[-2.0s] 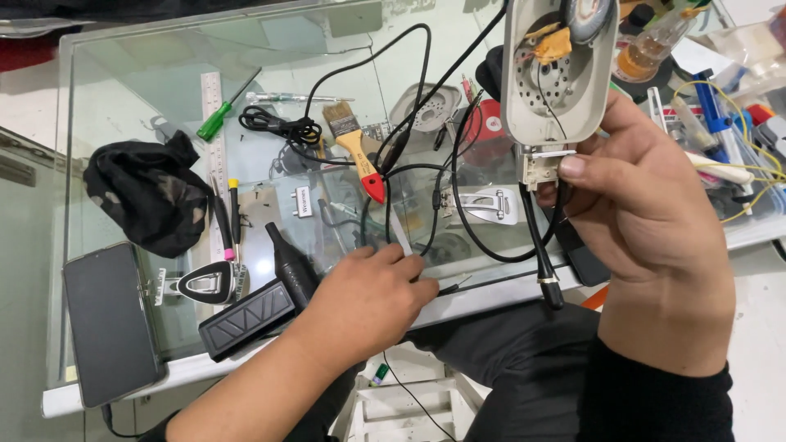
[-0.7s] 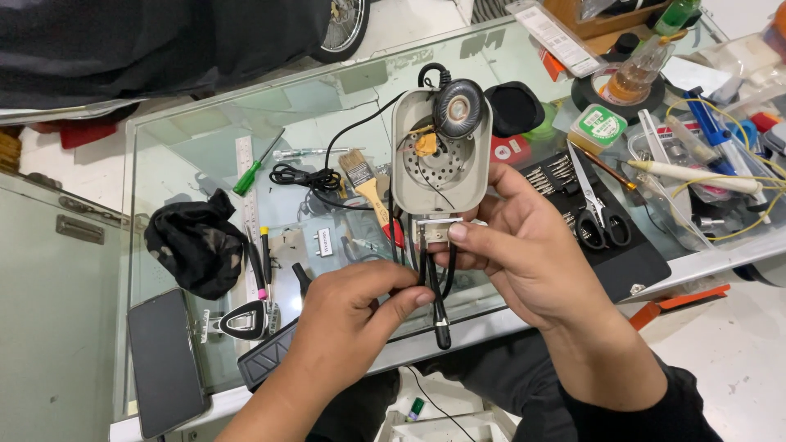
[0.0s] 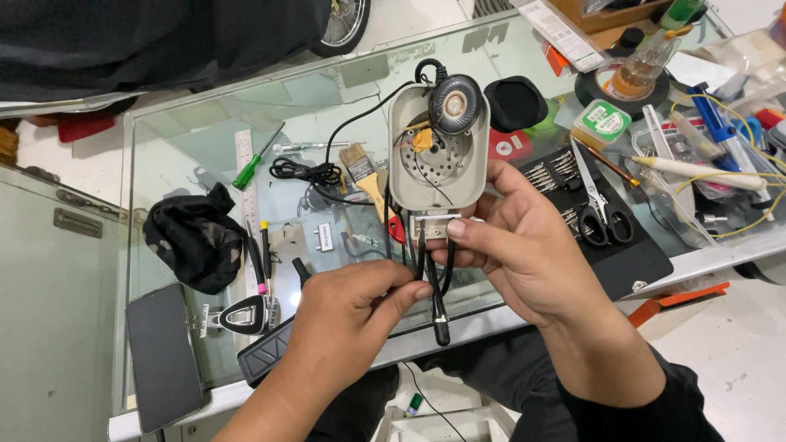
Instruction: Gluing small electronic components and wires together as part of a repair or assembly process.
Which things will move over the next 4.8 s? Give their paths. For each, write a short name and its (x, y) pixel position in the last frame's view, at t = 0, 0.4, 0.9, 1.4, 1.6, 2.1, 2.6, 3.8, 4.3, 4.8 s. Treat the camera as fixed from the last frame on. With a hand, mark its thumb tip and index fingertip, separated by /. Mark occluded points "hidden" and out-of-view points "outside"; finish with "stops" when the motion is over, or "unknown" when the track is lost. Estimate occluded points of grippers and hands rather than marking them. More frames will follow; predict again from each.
grey headset with open earcup, speaker and black cable: (438, 152) (424, 163) (420, 167) (423, 166) (422, 167) (406, 188) (418, 192) (423, 202) (417, 198) (403, 202)
left hand: (426, 288)/(412, 297) (415, 284)/(371, 316) (406, 270)/(391, 311) (410, 260)/(392, 261) (408, 257)/(394, 254) (398, 258)/(382, 271) (400, 255)/(390, 269) (403, 255)/(391, 273) (399, 246)/(384, 267) (409, 267)/(389, 280)
right hand: (450, 228)/(450, 172) (440, 232)/(443, 186) (437, 244)/(435, 188) (432, 240)/(430, 198) (434, 242)/(433, 196) (420, 254)/(417, 205) (417, 254)/(427, 206) (428, 249)/(473, 156) (422, 240)/(447, 161) (415, 255)/(447, 153)

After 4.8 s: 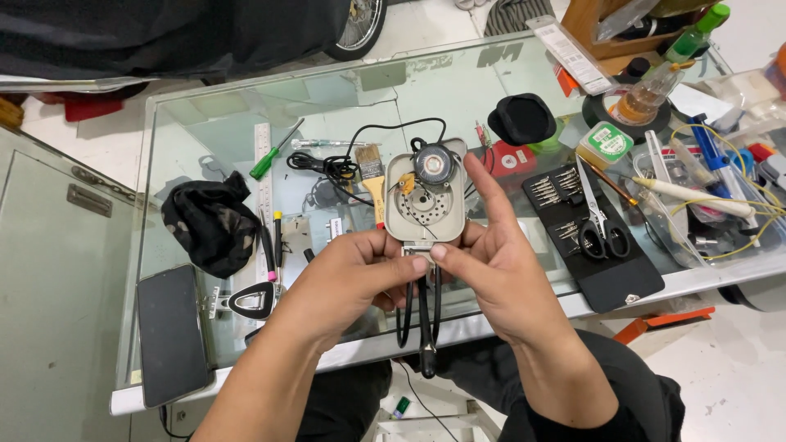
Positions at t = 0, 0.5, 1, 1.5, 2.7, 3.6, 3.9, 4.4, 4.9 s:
grey headset with open earcup, speaker and black cable: (425, 200) (423, 200) (419, 199) (414, 195) (384, 185) (374, 161) (377, 153) (388, 158) (379, 160)
small silver hinge cover with lettering: (335, 227) (335, 227) (335, 227) (335, 227) hidden hidden hidden (366, 283) (373, 321)
left hand: (425, 261)/(404, 272) (419, 257)/(394, 270) (414, 251)/(390, 270) (410, 245)/(392, 264) (376, 236)/(371, 253) (365, 211)/(352, 233) (373, 201)/(356, 228) (384, 210)/(377, 230) (380, 211)/(374, 231)
right hand: (433, 249)/(468, 158) (432, 250)/(464, 162) (437, 245)/(455, 179) (452, 229)/(450, 188) (483, 221)/(473, 212) (398, 361)/(375, 361) (345, 272)/(346, 259) (358, 294)/(355, 286) (391, 340)/(371, 329)

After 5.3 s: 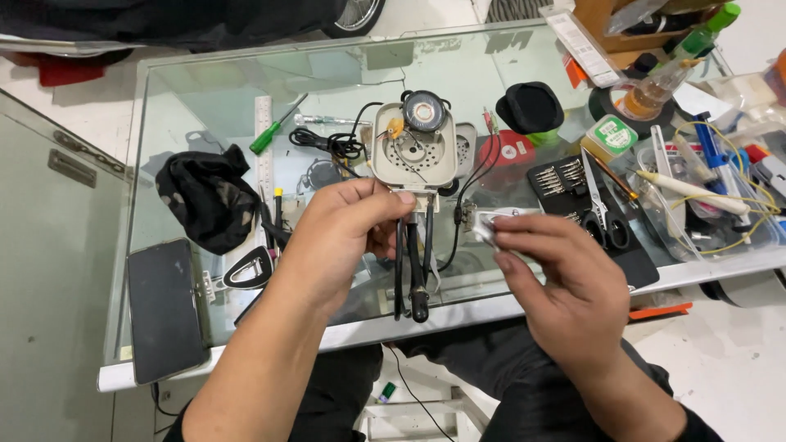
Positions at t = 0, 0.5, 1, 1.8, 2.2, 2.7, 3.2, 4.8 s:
grey headset with open earcup, speaker and black cable: (414, 150) (416, 158) (427, 166) (434, 174) (437, 172) (442, 173) (453, 176) (456, 210)
small silver hinge cover with lettering: (485, 228) (418, 206) (427, 210) (431, 210) (442, 202) (454, 205) (466, 206) (498, 253)
left hand: (413, 199)/(398, 218) (407, 213)/(395, 230) (417, 223)/(407, 236) (423, 218)/(412, 239) (428, 209)/(417, 234) (432, 208)/(427, 235) (431, 226)/(444, 233) (454, 249)/(440, 266)
right hand: (499, 253)/(500, 241) (446, 236)/(440, 219) (454, 231)/(448, 228) (445, 233)/(450, 229) (458, 221)/(463, 218) (453, 224)/(458, 223) (461, 221)/(468, 215) (494, 276)/(473, 245)

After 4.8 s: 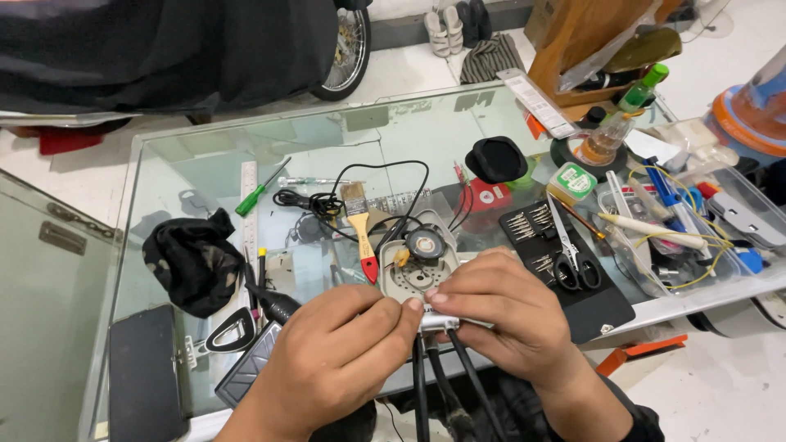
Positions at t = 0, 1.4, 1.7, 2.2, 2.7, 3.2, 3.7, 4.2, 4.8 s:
grey headset with open earcup, speaker and black cable: (418, 271) (442, 247) (443, 247) (438, 252) (435, 257) (422, 274) (398, 292) (400, 312) (402, 312)
small silver hinge cover with lettering: (437, 320) (437, 275) (437, 273) (430, 280) (429, 284) (432, 307) (424, 317) (420, 334) (413, 358)
left hand: (417, 309)/(405, 326) (493, 422)/(430, 360) (390, 364)/(415, 344) (421, 367)/(416, 353) (434, 363)/(418, 360) (398, 338)/(377, 304) (409, 327)/(377, 318) (417, 359)/(389, 347) (403, 387)/(381, 356)
right hand: (457, 332)/(437, 303) (451, 283)/(448, 268) (453, 284)/(445, 268) (447, 291)/(438, 273) (446, 288)/(436, 273) (449, 305)/(441, 295) (434, 327)/(426, 308) (437, 359)/(438, 337) (425, 364)/(419, 357)

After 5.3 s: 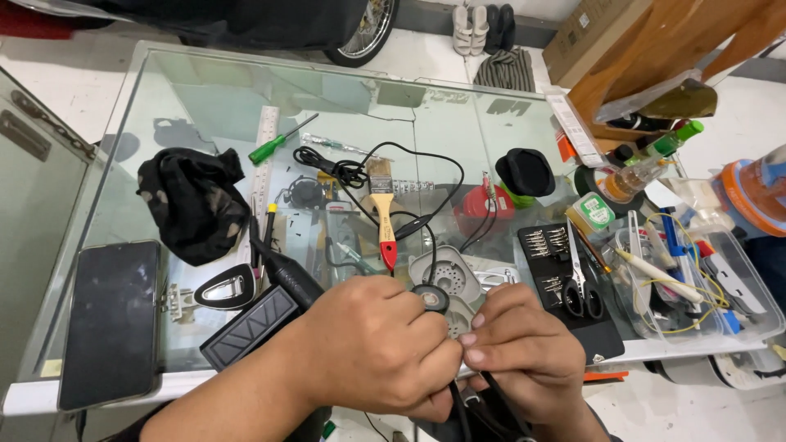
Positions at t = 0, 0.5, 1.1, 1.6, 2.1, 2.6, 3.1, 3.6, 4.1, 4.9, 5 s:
grey headset with open earcup, speaker and black cable: (447, 319) (448, 315) (465, 291) (455, 252) (481, 241) (474, 233) (463, 279) (458, 308) (459, 298) (448, 278) (447, 279)
small silver hinge cover with lettering: (467, 365) (468, 366) (466, 344) (467, 306) (460, 293) (454, 281) (448, 338) (443, 351) (436, 344) stops
left hand: (457, 369)/(423, 356) (457, 376)/(416, 355) (454, 325)/(413, 339) (456, 286)/(422, 304) (481, 272)/(447, 290) (413, 290)/(408, 289) (433, 348)/(392, 356) (433, 357)/(406, 355) (428, 350)/(398, 353) (422, 339)/(401, 345) (418, 340)/(394, 348)
right hand: (471, 372)/(470, 361) (478, 380)/(464, 349) (483, 347)/(468, 325) (472, 285)/(488, 318) (472, 276)/(502, 308) (465, 276)/(465, 316) (448, 356)/(439, 351) (453, 356)/(429, 337) (454, 346)/(463, 358) (450, 340)/(428, 343) (448, 338)/(430, 344)

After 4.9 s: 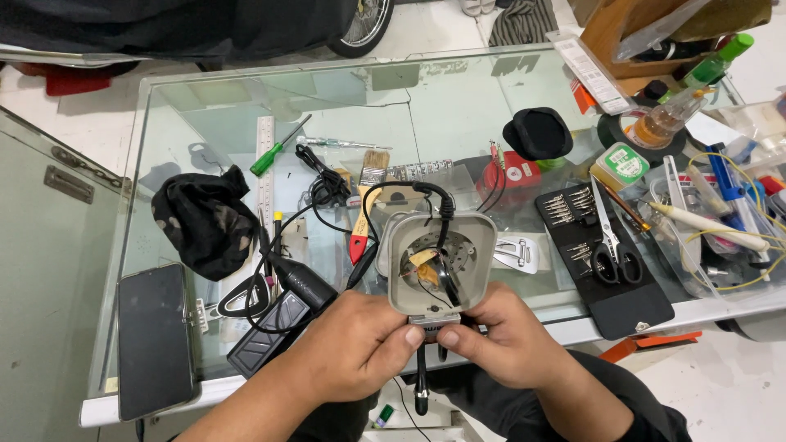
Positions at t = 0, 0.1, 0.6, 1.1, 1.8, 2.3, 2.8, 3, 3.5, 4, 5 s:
grey headset with open earcup, speaker and black cable: (441, 265) (440, 266) (441, 276) (432, 281) (421, 250) (426, 261) (403, 240) (403, 239) (409, 242) (478, 189) (493, 183)
small silver hinge cover with lettering: (434, 329) (433, 330) (429, 333) (430, 320) (430, 306) (429, 317) (417, 297) (416, 298) (416, 296) (483, 245) (501, 239)
left hand: (418, 331)/(403, 338) (417, 332)/(397, 341) (416, 334)/(402, 343) (412, 321)/(397, 312) (413, 278)/(398, 318) (417, 286)/(398, 323) (399, 271)/(386, 309) (399, 271)/(388, 309) (401, 274)/(390, 303) (250, 247)/(272, 242) (229, 220)/(265, 226)
right hand: (441, 330)/(428, 334) (440, 329)/(430, 334) (438, 331)/(432, 335) (435, 324)/(440, 335) (432, 308)/(453, 317) (432, 321)/(427, 326) (423, 298)/(437, 303) (425, 296)/(422, 280) (427, 292)/(421, 279) (494, 239)/(481, 235) (513, 232)/(504, 243)

